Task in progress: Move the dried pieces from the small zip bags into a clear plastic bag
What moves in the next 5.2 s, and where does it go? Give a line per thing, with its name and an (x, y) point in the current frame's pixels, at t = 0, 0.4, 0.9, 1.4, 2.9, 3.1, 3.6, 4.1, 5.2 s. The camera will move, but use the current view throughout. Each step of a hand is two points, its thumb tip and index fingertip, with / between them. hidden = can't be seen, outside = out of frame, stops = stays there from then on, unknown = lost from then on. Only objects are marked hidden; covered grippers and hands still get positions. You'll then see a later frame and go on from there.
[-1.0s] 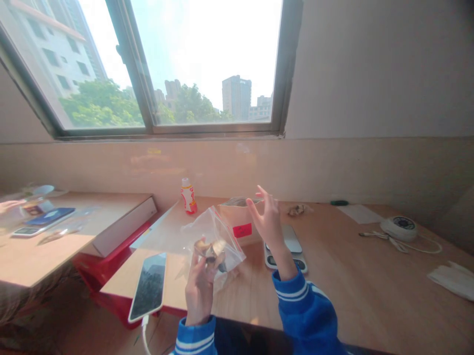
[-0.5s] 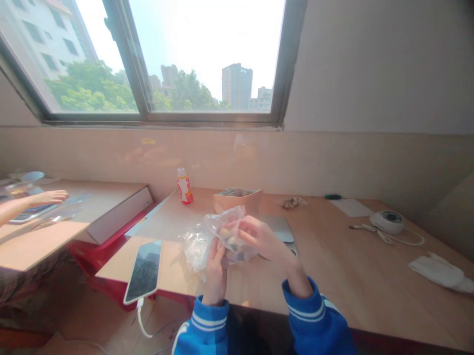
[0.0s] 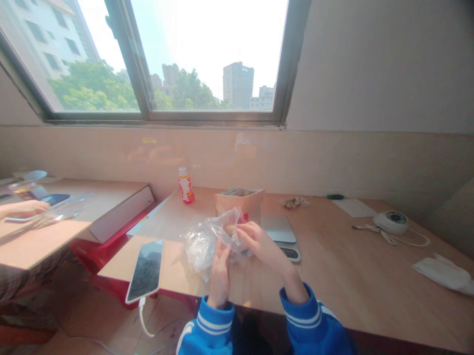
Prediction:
clear zip bag: (228, 234) (229, 231) (212, 234) (215, 234) (222, 228) (223, 227) (219, 227) (219, 228) (224, 230)
thin brown dried slice: hidden (239, 227) (263, 179) hidden hidden hidden hidden hidden hidden
dark dried piece: hidden hidden hidden hidden (236, 250) (234, 248) (241, 193) (245, 191) hidden
left hand: (229, 245)/(226, 229) (230, 246)/(221, 225) (209, 244)/(201, 224) (216, 247)/(205, 223) (227, 247)/(213, 223) (226, 245)/(212, 224) (219, 244)/(206, 224) (219, 243)/(207, 224) (224, 247)/(211, 225)
right hand: (238, 229)/(231, 232) (237, 225)/(236, 225) (267, 187)/(265, 186) (243, 214)/(236, 214) (234, 242)/(230, 237) (236, 241)/(232, 238) (246, 194)/(245, 188) (248, 193)/(245, 186) (232, 239)/(220, 236)

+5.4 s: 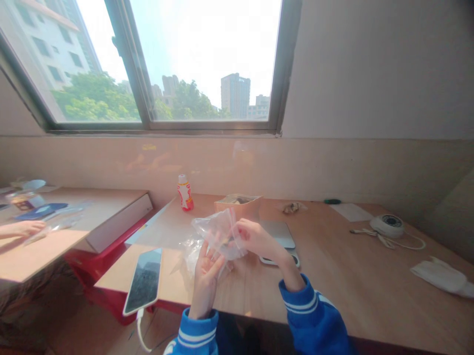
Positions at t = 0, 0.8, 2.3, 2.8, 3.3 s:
clear zip bag: (220, 235) (217, 238) (204, 253) stops
left hand: (222, 254)/(209, 231) (223, 255)/(215, 233) (191, 249)/(189, 242) (193, 238)/(181, 233) (217, 252)/(211, 242)
right hand: (233, 239)/(231, 239) (232, 234)/(232, 227) (287, 228)/(281, 228) (287, 213)/(283, 215) unknown

